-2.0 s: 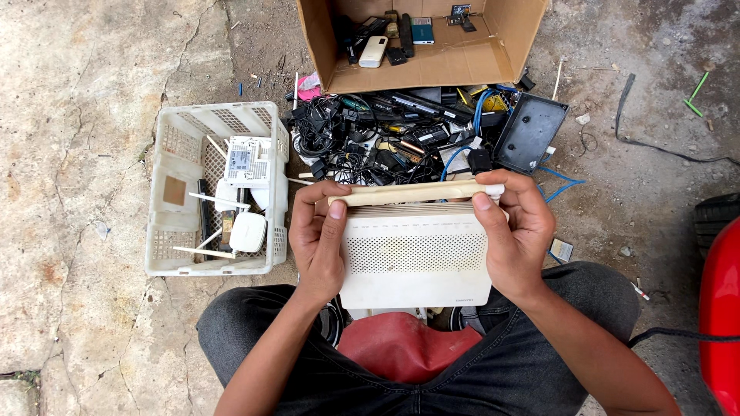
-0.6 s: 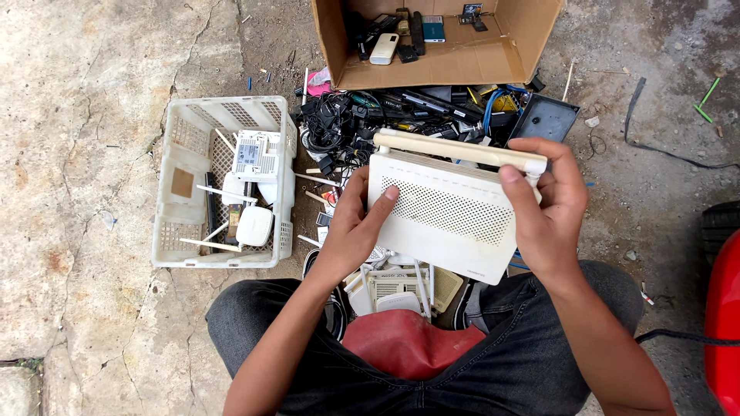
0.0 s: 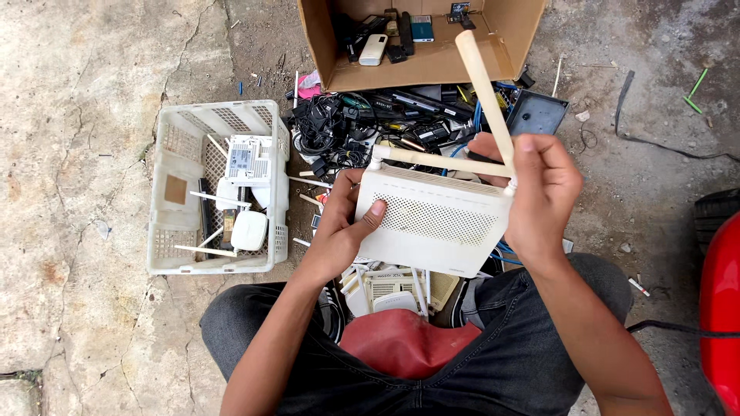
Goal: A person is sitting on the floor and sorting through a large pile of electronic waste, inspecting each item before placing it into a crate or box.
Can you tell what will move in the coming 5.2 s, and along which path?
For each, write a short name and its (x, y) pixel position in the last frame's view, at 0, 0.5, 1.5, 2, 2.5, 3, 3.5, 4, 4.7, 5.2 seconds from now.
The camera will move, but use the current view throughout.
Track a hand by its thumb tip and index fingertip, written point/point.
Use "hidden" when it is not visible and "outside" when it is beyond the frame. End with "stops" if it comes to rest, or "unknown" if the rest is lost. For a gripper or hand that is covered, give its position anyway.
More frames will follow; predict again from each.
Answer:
white router with two cream antennas: (432, 222) (425, 256) (418, 259) (416, 261) (423, 259) (425, 231) (422, 215) (416, 220) (404, 216) (409, 240)
left hand: (380, 201)/(378, 182) (383, 212)/(388, 193) (375, 198)/(400, 204) (349, 197)/(380, 184) (337, 194)/(365, 173) (346, 180)/(362, 166) (341, 173)/(349, 150) (424, 254)/(355, 180) (383, 231)/(371, 171) (361, 263)/(362, 204)
right hand: (525, 140)/(504, 146) (457, 171)/(452, 167) (484, 157)/(469, 154) (482, 162)/(467, 137) (497, 159)/(485, 151) (512, 154)/(479, 144) (495, 172)/(462, 170) (469, 194)/(463, 186) (444, 230)/(446, 199) (475, 221)/(470, 170)

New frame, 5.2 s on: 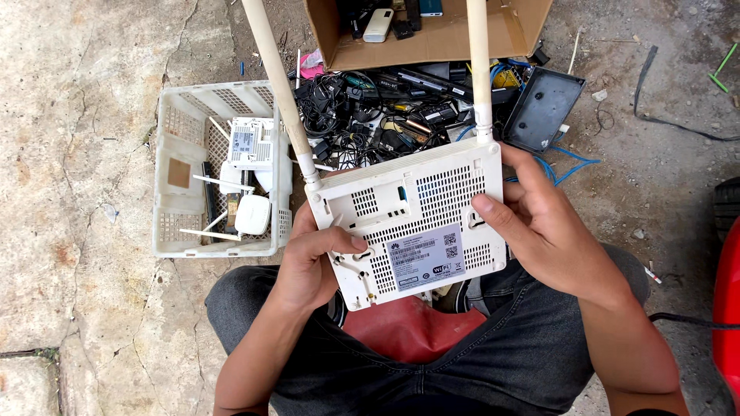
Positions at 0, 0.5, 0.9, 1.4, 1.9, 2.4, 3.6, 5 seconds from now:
white router with two cream antennas: (409, 222) (417, 205) (444, 197) (436, 211) (432, 202) (420, 199) (412, 201) (419, 206)
left hand: (360, 246)/(361, 185) (367, 225)/(367, 174) (391, 243)/(376, 171) (386, 240)/(366, 168) (423, 234)/(332, 136) (409, 236)/(322, 130) (426, 228)/(321, 128) (394, 184)/(359, 137)
right hand: (479, 202)/(475, 149) (489, 187)/(492, 143) (534, 161)/(528, 131) (523, 174)/(520, 150) (510, 174)/(511, 150) (504, 175)/(508, 151) (499, 180)/(505, 158) (446, 226)/(469, 139)

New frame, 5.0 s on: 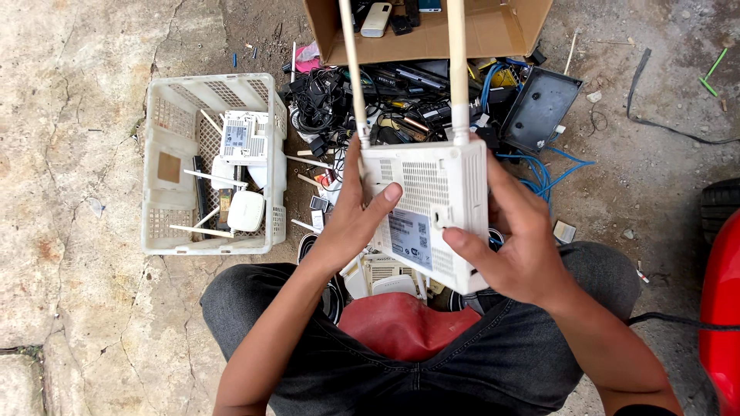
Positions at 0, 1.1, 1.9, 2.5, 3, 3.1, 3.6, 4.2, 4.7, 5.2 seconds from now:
white router with two cream antennas: (423, 213) (402, 182) (231, 178) (232, 215) (236, 216) (246, 216) (236, 220) stops
left hand: (395, 187)/(358, 136) (298, 130)/(355, 136) (192, 180)/(171, 151) (216, 208)/(207, 191) (228, 212)/(209, 202) (230, 212)/(212, 199) (311, 190)/(321, 176) (421, 203)/(442, 192) (400, 159)/(404, 156) (407, 147)/(413, 137)
right hand: (448, 231)/(473, 143) (473, 140)/(460, 137) (276, 164)/(281, 146) (224, 223)/(257, 205) (239, 230)/(239, 223) (246, 223)/(245, 218) (346, 192)/(333, 185) (471, 195)/(452, 187) (482, 193)/(461, 184) (472, 181)/(460, 173)

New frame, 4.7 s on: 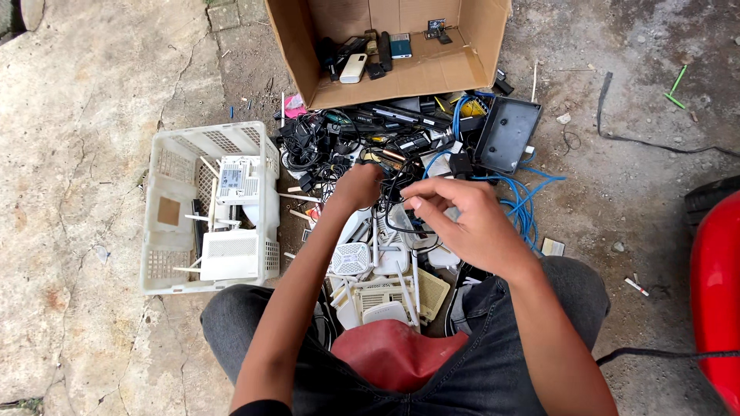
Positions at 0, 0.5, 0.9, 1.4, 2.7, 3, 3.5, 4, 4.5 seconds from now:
flat copper-colored power bank: (394, 155) (399, 156) (402, 157) (395, 173) (386, 213) (389, 210) (392, 209) (402, 211) (391, 202)
left hand: (376, 184)/(381, 181) (389, 174)/(394, 165) (397, 160)/(396, 150) (370, 162)/(378, 164) (342, 211)/(373, 272) (336, 207)/(392, 236) (353, 210)/(409, 226) (362, 216)/(411, 228) (357, 214)/(402, 230)
right hand: (419, 198)/(400, 192) (413, 189)/(404, 184) (414, 189)/(407, 182) (415, 197)/(407, 166) (409, 221)/(408, 171) (411, 211)/(413, 166) (422, 174)/(412, 163) (409, 179)/(424, 172) (364, 256)/(407, 146)

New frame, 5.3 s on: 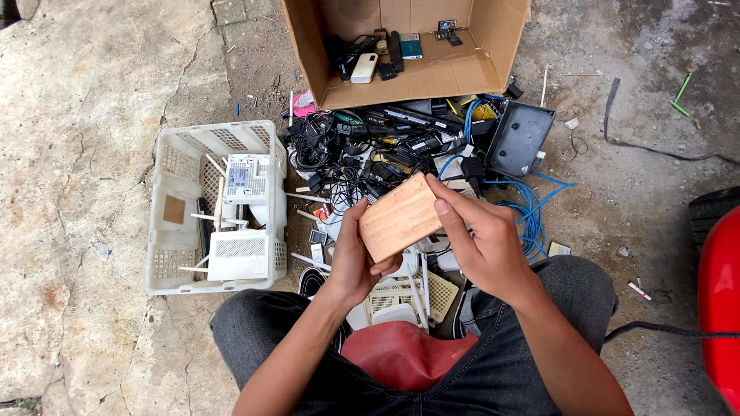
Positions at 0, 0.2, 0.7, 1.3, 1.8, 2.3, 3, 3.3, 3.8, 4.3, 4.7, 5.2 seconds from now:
flat copper-colored power bank: (400, 217) (395, 219) (414, 229) (399, 215) (377, 214) (360, 143) (419, 75) (421, 70) (410, 61) stops
left hand: (367, 205)/(405, 210) (368, 200)/(406, 222) (403, 233)/(430, 252) (352, 197)/(372, 187) (342, 184)/(348, 180) (363, 162)/(336, 136) (401, 143)/(403, 142) (395, 150)/(401, 146) (392, 141)/(393, 135) (378, 215)/(379, 213) (383, 214)/(385, 213) (417, 160)/(404, 144)
right hand: (445, 203)/(426, 178) (438, 218)/(428, 175) (431, 220)/(429, 203) (419, 234)/(411, 176) (407, 215)/(396, 196) (383, 150)/(378, 143) (430, 85)/(431, 87) (429, 79)/(432, 79) (396, 106)/(397, 111) (387, 170)/(388, 174) (432, 181)/(431, 183) (406, 201)/(410, 202)

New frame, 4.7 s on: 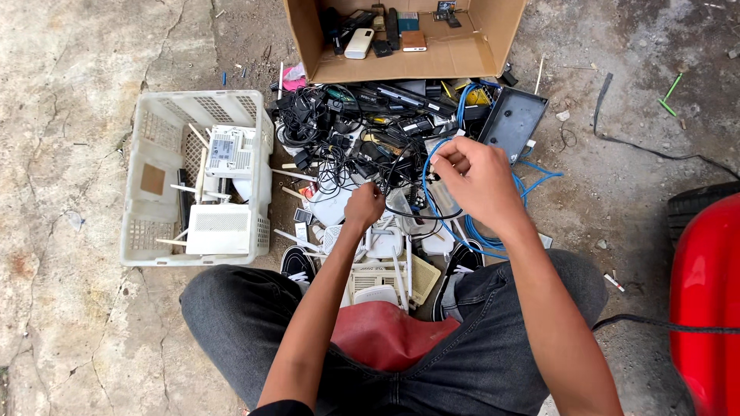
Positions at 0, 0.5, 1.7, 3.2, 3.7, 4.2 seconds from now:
black battery pack with orange stickers: (416, 126) (416, 126) (404, 198) (391, 216) (403, 201) (409, 209)
left hand: (378, 197)/(380, 195) (414, 143)/(403, 125) (391, 222)/(398, 192) (385, 202)/(381, 144) (394, 225)/(382, 164) (396, 231)/(385, 176)
right hand: (437, 160)/(435, 162) (408, 180)/(411, 182) (437, 204)/(430, 189) (407, 238)/(400, 171) (413, 212)/(411, 173) (420, 222)/(420, 192)

